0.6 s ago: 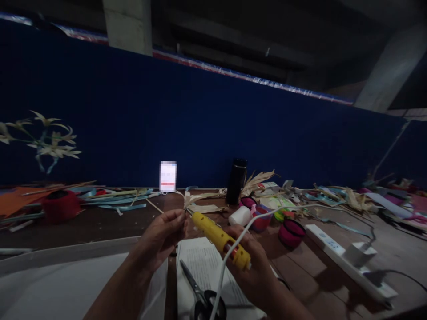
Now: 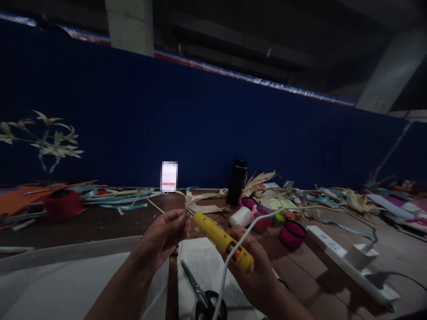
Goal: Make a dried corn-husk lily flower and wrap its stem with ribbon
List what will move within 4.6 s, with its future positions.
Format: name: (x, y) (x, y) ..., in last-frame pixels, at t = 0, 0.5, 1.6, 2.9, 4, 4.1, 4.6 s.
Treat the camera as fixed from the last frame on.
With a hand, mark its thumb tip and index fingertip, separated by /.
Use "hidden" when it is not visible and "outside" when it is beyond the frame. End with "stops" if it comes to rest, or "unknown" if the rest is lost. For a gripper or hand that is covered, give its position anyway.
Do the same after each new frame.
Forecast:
yellow hot glue gun: (223, 241) (222, 241) (224, 242) hidden (229, 281) stops
corn-husk lily on a wire stem: (189, 201) (188, 201) (188, 201) (192, 203) (197, 207) stops
left hand: (188, 215)/(188, 223) (188, 215)/(187, 223) (188, 217)/(187, 220) (192, 219)/(189, 221) (199, 222)/(196, 230) stops

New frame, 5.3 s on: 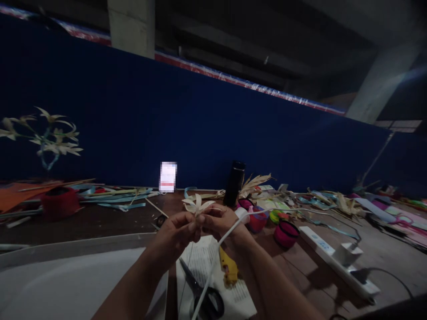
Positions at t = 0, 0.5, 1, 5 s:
corn-husk lily on a wire stem: (197, 207) (197, 209) (196, 205) (163, 195)
short light-blue ribbon scrap: (187, 191) (187, 191) (187, 191) (192, 176)
left hand: (199, 222)/(194, 230) (199, 222)/(194, 231) (196, 221)/(196, 227) (165, 205)/(165, 204)
right hand: (199, 218)/(198, 218) (198, 218)/(200, 221) (201, 227)/(197, 217) (188, 169)/(190, 169)

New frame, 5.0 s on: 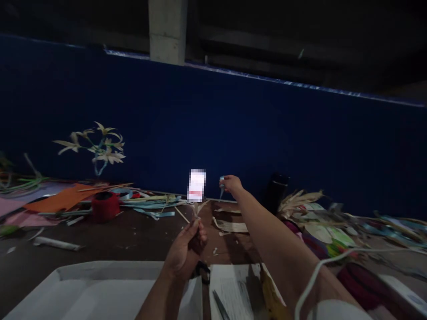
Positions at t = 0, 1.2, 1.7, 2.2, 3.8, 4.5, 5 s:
long light-blue ribbon: (155, 212) (155, 212) (164, 206) (173, 200) (259, 235) (215, 245) (220, 246)
short light-blue ribbon scrap: (222, 188) (240, 203) stops
left hand: (198, 224)/(198, 222) (193, 223)/(194, 221) (190, 221)/(191, 220) (196, 224)/(196, 223) (201, 229)/(201, 227) (200, 228)/(201, 225) (206, 228)/(208, 230)

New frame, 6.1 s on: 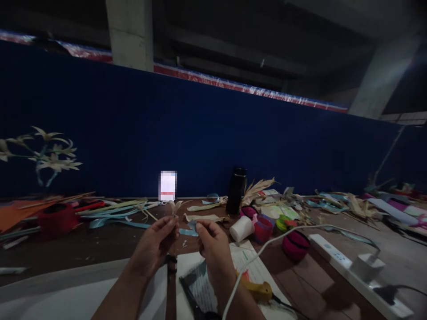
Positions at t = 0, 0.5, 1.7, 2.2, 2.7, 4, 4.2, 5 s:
yellow hot glue gun: (254, 286) (254, 286) (254, 286) (254, 286) (254, 286) (254, 286) (254, 286) (237, 288)
corn-husk lily on a wire stem: (175, 210) (184, 211) (186, 212) (190, 214) (189, 214) (187, 212) stops
long light-blue ribbon: (189, 230) (191, 228) (192, 231) (194, 232) (194, 232) (192, 228) (192, 227) (204, 247)
left hand: (176, 221)/(177, 220) (185, 224)/(185, 224) (186, 224)/(188, 225) (189, 225)/(189, 230) (189, 226)/(189, 228) (187, 223)/(187, 223) (186, 222)/(185, 220) (185, 224)/(183, 219)
right hand: (197, 223)/(195, 222) (198, 222)/(195, 218) (200, 217)/(211, 195) (197, 219)/(210, 192) (198, 219)/(208, 195) (199, 219)/(203, 200) (203, 215)/(208, 200) (263, 295)/(253, 273)

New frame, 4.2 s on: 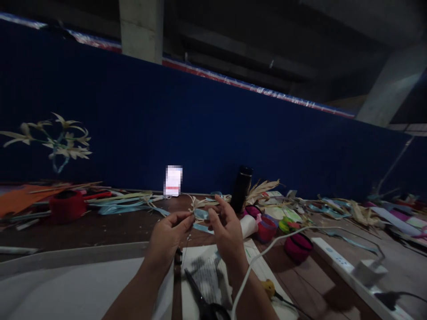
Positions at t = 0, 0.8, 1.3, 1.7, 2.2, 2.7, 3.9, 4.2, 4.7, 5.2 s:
yellow hot glue gun: (267, 287) (244, 284) (238, 277) (261, 261) (233, 249) (230, 245) (229, 245) (231, 247) (233, 249) (229, 249)
long light-blue ribbon: (201, 221) (212, 241) (211, 238) (216, 236) (203, 225) (202, 226) (202, 229) (209, 242) (201, 228) (200, 228)
right hand: (213, 210)/(217, 196) (268, 291)/(259, 269) (260, 290)/(246, 271) (267, 280)/(262, 263) (231, 266)/(231, 253) (228, 263)/(226, 248) (228, 264)/(225, 248) (228, 266)/(226, 251) (231, 268)/(228, 252) (227, 266)/(225, 254)

